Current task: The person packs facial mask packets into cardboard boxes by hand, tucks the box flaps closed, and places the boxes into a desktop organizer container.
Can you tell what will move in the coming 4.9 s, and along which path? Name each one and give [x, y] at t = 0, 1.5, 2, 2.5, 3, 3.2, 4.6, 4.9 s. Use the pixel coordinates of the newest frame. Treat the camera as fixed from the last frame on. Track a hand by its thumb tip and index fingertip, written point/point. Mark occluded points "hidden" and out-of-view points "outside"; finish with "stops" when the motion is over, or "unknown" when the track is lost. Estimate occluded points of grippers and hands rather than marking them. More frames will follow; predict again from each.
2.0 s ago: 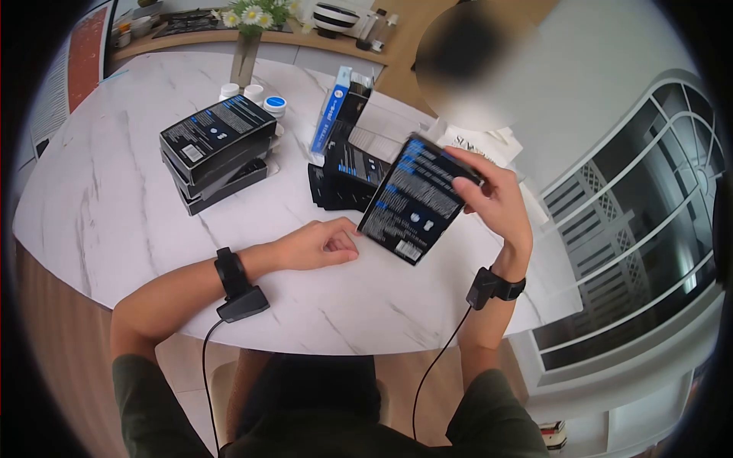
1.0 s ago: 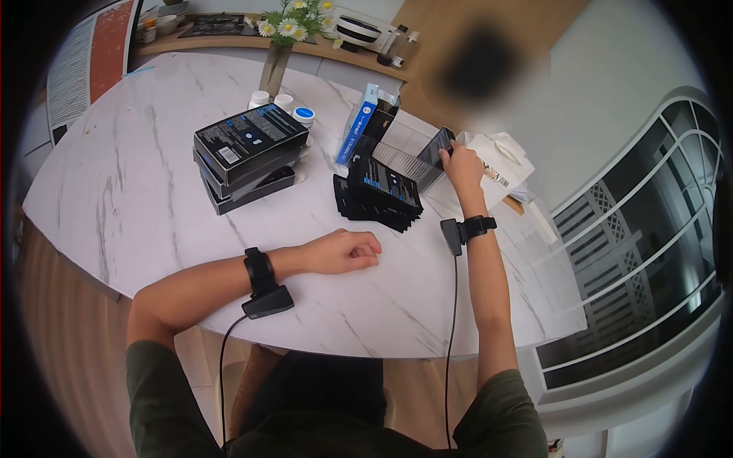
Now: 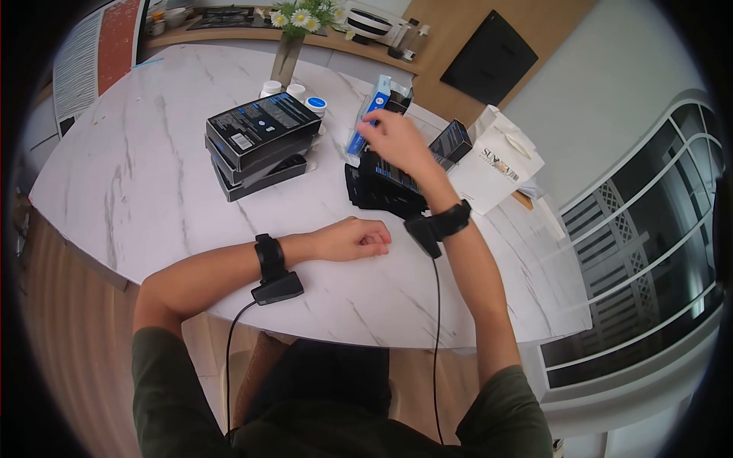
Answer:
black facial mask box with white flap: [263, 127] [465, 181] [443, 200] [395, 227] stops
left hand: [383, 251]/[385, 244] [382, 244]/[388, 231] [382, 229]/[379, 187] [381, 240]/[381, 219] [381, 246]/[383, 227] stops
right hand: [362, 127]/[370, 121] [517, 177]/[517, 184] [493, 190]/[494, 198] [466, 189]/[458, 188] [418, 201]/[418, 186] [418, 193]/[423, 187] [421, 188]/[434, 180] [419, 191]/[431, 184]

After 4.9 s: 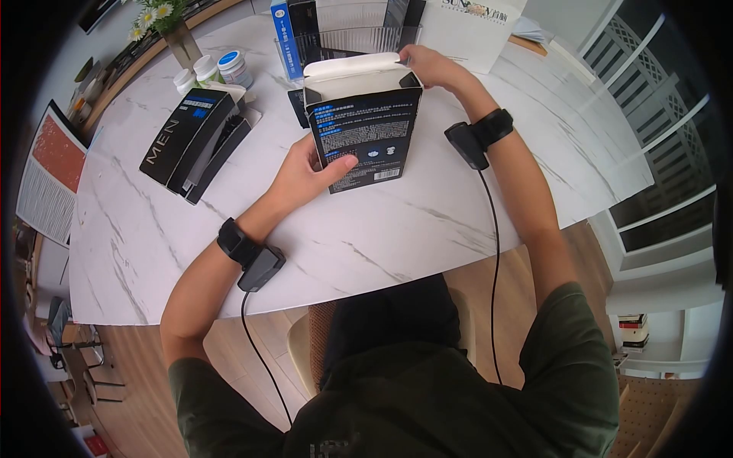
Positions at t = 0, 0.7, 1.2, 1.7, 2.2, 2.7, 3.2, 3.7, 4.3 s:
black facial mask box with white flap: [363, 134] [363, 134] [363, 134] [364, 133] [366, 132] [370, 134] [375, 139] [374, 140] [379, 144]
bunch of black facial mask packets: hidden hidden hidden [390, 20] [443, 9] [454, 14] [437, 31] [418, 52] [416, 24]
left hand: [353, 162]/[352, 141] [354, 162]/[353, 141] [354, 161]/[351, 140] [353, 162]/[350, 139] [354, 163]/[351, 139] [355, 165]/[355, 140] [357, 174]/[359, 147] stops
right hand: [386, 77]/[401, 63] [387, 84]/[402, 63] [391, 73]/[406, 70] outside outside outside unknown

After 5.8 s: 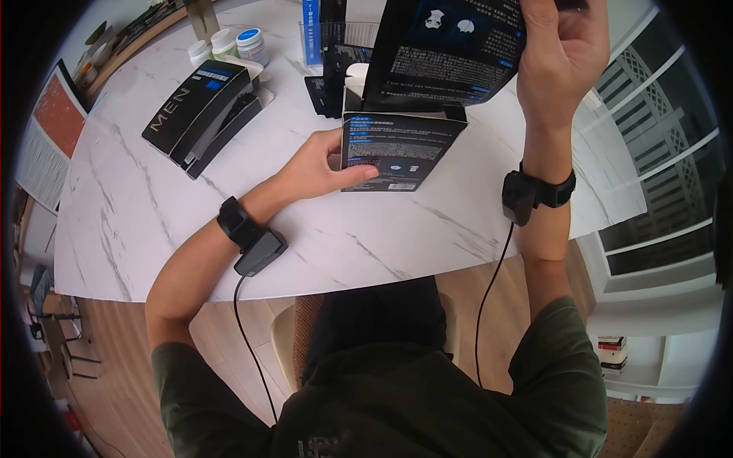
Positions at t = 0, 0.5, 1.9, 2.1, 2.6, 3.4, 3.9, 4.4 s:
bunch of black facial mask packets: [375, 55] [375, 55] [375, 55] [375, 55] [377, 53] [440, 36] [459, 24] [485, 22]

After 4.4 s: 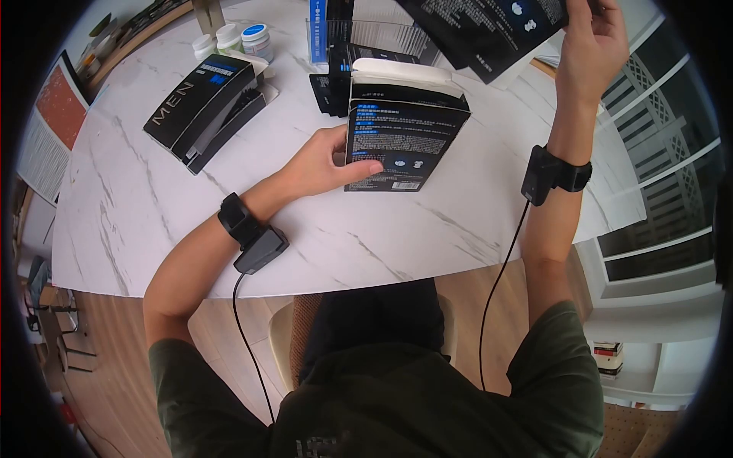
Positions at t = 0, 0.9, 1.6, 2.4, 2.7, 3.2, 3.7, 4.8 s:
bunch of black facial mask packets: [495, 25] [468, 39] [469, 40] [500, 24] [483, 28] [498, 19] [476, 28] [496, 20]

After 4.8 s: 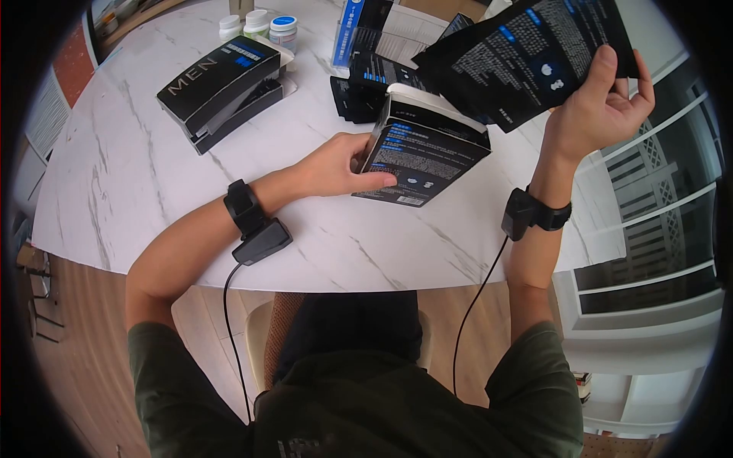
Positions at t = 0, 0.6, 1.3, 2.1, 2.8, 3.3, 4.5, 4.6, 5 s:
black facial mask box with white flap: [423, 156] [422, 155] [424, 158] [424, 159] [423, 155] [423, 157] [403, 155] stops
bunch of black facial mask packets: [527, 63] [525, 66] [503, 70] [488, 73] [499, 68] [466, 70] hidden hidden hidden
right hand: [604, 52]/[631, 61] [602, 48]/[629, 57] [574, 34]/[603, 36] [564, 38]/[600, 41] [554, 35]/[594, 35] [519, 36]/[568, 11] [414, 92]/[409, 73] [399, 114]/[394, 90] [422, 100]/[438, 93]

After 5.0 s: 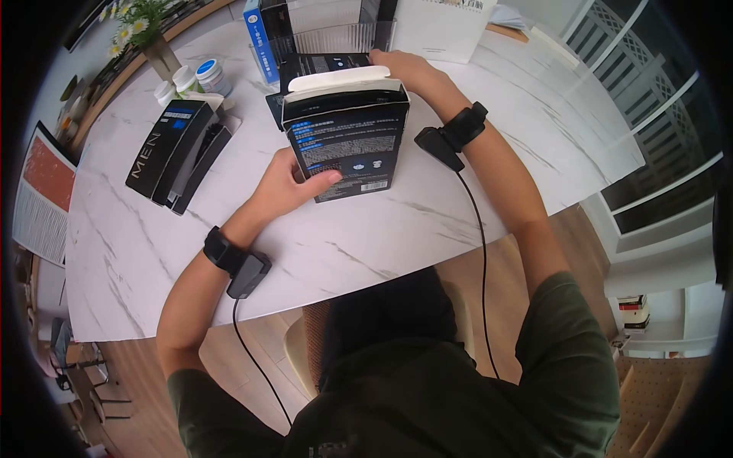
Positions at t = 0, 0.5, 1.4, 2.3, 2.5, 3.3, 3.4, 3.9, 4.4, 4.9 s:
bunch of black facial mask packets: [333, 62] [338, 62] [358, 20] [386, 24] [381, 28] hidden hidden hidden hidden hidden
black MEN facial mask packet: hidden hidden hidden hidden hidden [311, 73] [311, 73] [311, 73] [333, 61] [349, 43]
right hand: [362, 79]/[377, 65] [372, 71]/[387, 50] outside outside outside [332, 102]/[290, 29] [343, 158]/[284, 89] [345, 53]/[334, 25] [378, 79]/[380, 66] [386, 24]/[388, 15]

